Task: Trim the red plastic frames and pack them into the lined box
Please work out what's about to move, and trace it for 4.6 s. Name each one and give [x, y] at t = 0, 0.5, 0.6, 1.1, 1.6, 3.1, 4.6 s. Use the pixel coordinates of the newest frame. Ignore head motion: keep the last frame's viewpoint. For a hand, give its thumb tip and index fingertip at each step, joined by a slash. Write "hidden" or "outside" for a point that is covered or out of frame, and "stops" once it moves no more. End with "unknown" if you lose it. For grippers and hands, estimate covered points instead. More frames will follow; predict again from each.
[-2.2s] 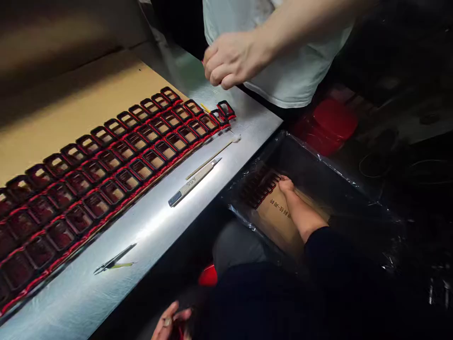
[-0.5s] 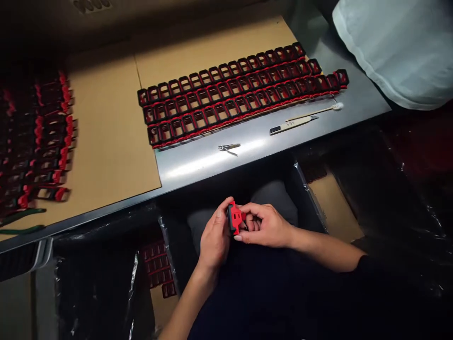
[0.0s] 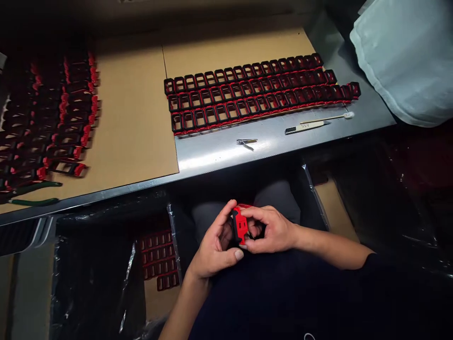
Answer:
red and black plastic frame: [240, 227] [245, 224] [247, 225] [252, 214] [250, 215] [245, 209] [244, 209]
left hand: [242, 250]/[236, 200] [253, 245]/[239, 202] [254, 245]/[241, 203] [252, 222]/[248, 203] [231, 209]/[241, 209] [248, 227]/[241, 204] [246, 227]/[238, 202]
right hand: [243, 244]/[232, 218] [259, 225]/[246, 217] [255, 227]/[250, 220] [253, 225]/[259, 221] [253, 228]/[256, 227] [245, 220]/[250, 222] [241, 221]/[249, 221]

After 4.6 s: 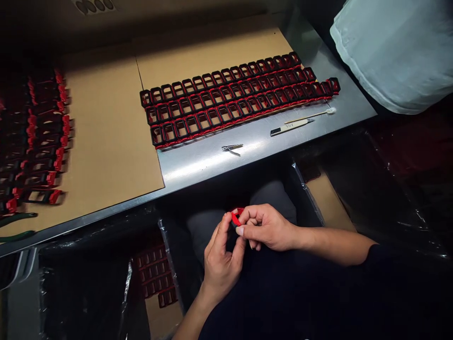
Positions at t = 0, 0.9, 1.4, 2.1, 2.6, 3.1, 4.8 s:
red and black plastic frame: [236, 219] [236, 220] [237, 222] [231, 220] [28, 218] [45, 206] hidden
red and black plastic frame: [333, 86] [333, 86] [333, 86] [333, 86] [333, 86] [333, 86] [352, 69]
red and black plastic frame: [325, 89] [325, 89] [325, 89] [325, 89] [325, 89] [325, 89] [343, 75]
left hand: [240, 236]/[229, 212] [241, 234]/[231, 210] [240, 234]/[228, 212] [224, 230]/[229, 209] [59, 211]/[21, 223] [68, 201]/[24, 213] unknown
right hand: [232, 234]/[241, 231] [233, 235]/[242, 229] [232, 241]/[243, 230] [236, 216]/[243, 224] [245, 210]/[246, 213] [244, 213]/[246, 218] [336, 86]/[336, 87]

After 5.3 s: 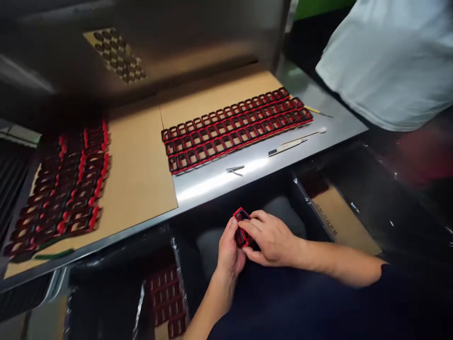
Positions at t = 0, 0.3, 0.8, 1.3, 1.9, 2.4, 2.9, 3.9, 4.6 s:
red and black plastic frame: [242, 225] [234, 236] [245, 246] [246, 244] [247, 247] [245, 249] [246, 247] [239, 244] [239, 244]
red and black plastic frame: [241, 238] [232, 250] [239, 260] [238, 261] [237, 262] [236, 265] [236, 263] [232, 260] [232, 259]
left hand: [236, 218]/[240, 215] [232, 228]/[236, 228] [237, 237]/[249, 241] [241, 247]/[248, 241] [256, 261]/[252, 243] [255, 267]/[246, 240] [251, 264]/[246, 239] [253, 262]/[232, 231] [251, 259]/[230, 230]
right hand: [243, 247]/[237, 225] [244, 255]/[235, 247] [247, 276]/[231, 233] [252, 270]/[233, 229] [253, 269]/[234, 233] [259, 249]/[251, 243] [257, 258]/[250, 254] [252, 260]/[250, 258] [255, 251]/[249, 243]

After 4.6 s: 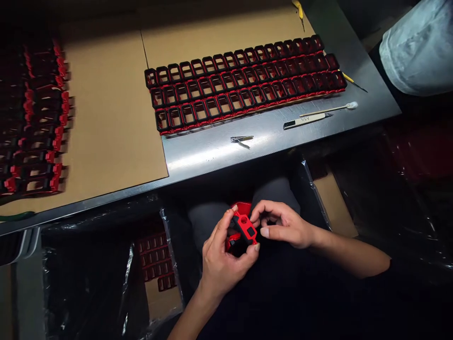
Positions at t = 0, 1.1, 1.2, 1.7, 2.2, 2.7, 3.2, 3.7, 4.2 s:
red and black plastic frame: [246, 228] [246, 227] [245, 228] [245, 229] [251, 233] [251, 232] [249, 226] [234, 229] [247, 236]
red and black plastic frame: [234, 242] [235, 243] [233, 243] [234, 245] [234, 250] [237, 257] [239, 242] [225, 244] [236, 250]
metal nail clipper: [241, 140] [241, 140] [241, 140] [241, 140] [241, 140] [241, 140] [241, 140] [241, 140] [266, 225]
left hand: [250, 240]/[232, 208] [250, 242]/[236, 211] [249, 241]/[235, 210] [249, 245]/[241, 219] [245, 245]/[246, 227] [254, 252]/[254, 246] [258, 245]/[239, 208] [243, 241]/[223, 213] [250, 249]/[235, 218]
right hand: [259, 233]/[252, 224] [247, 213]/[242, 218] [244, 215]/[241, 218] [250, 244]/[247, 233] [260, 247]/[253, 230] [262, 232]/[250, 225] [254, 240]/[255, 243] [254, 187]/[241, 187] [270, 227]/[263, 217]

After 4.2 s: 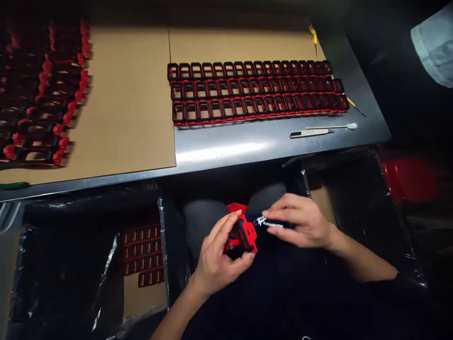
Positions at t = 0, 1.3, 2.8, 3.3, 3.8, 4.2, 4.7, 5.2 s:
metal nail clipper: [268, 223] [271, 239] [247, 130] stops
left hand: [247, 246]/[237, 214] [257, 250]/[251, 217] [252, 252]/[232, 229] [254, 256]/[228, 213] [252, 252]/[233, 214] [250, 249]/[234, 215] [247, 247]/[231, 215] [251, 248]/[233, 213]
right hand: [270, 226]/[264, 216] [270, 255]/[266, 252] [255, 255]/[247, 243] [257, 250]/[244, 239] [255, 231]/[246, 232] [252, 231]/[246, 231] [250, 243]/[245, 229] [251, 242]/[245, 231]

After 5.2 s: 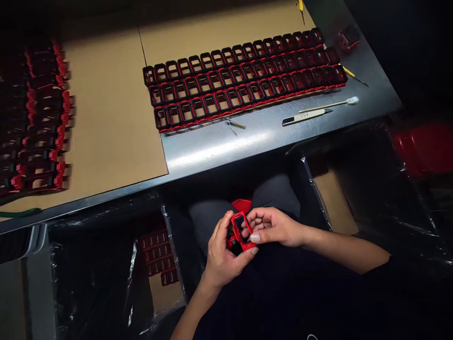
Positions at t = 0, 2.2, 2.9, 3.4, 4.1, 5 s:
red and black plastic frame: [242, 231] [331, 170] hidden hidden hidden hidden
red and black plastic frame: [233, 243] [243, 208] [241, 217] [243, 223] [244, 223] [246, 228]
left hand: [254, 245]/[231, 212] [248, 198]/[243, 197] [232, 209]/[231, 202] [233, 219]/[235, 207] [245, 234]/[238, 206] [245, 243]/[232, 206]
right hand: [250, 242]/[245, 229] [335, 160]/[336, 161] [240, 244]/[245, 233] [241, 251]/[246, 237] [244, 249]/[249, 238] [252, 227]/[251, 239]

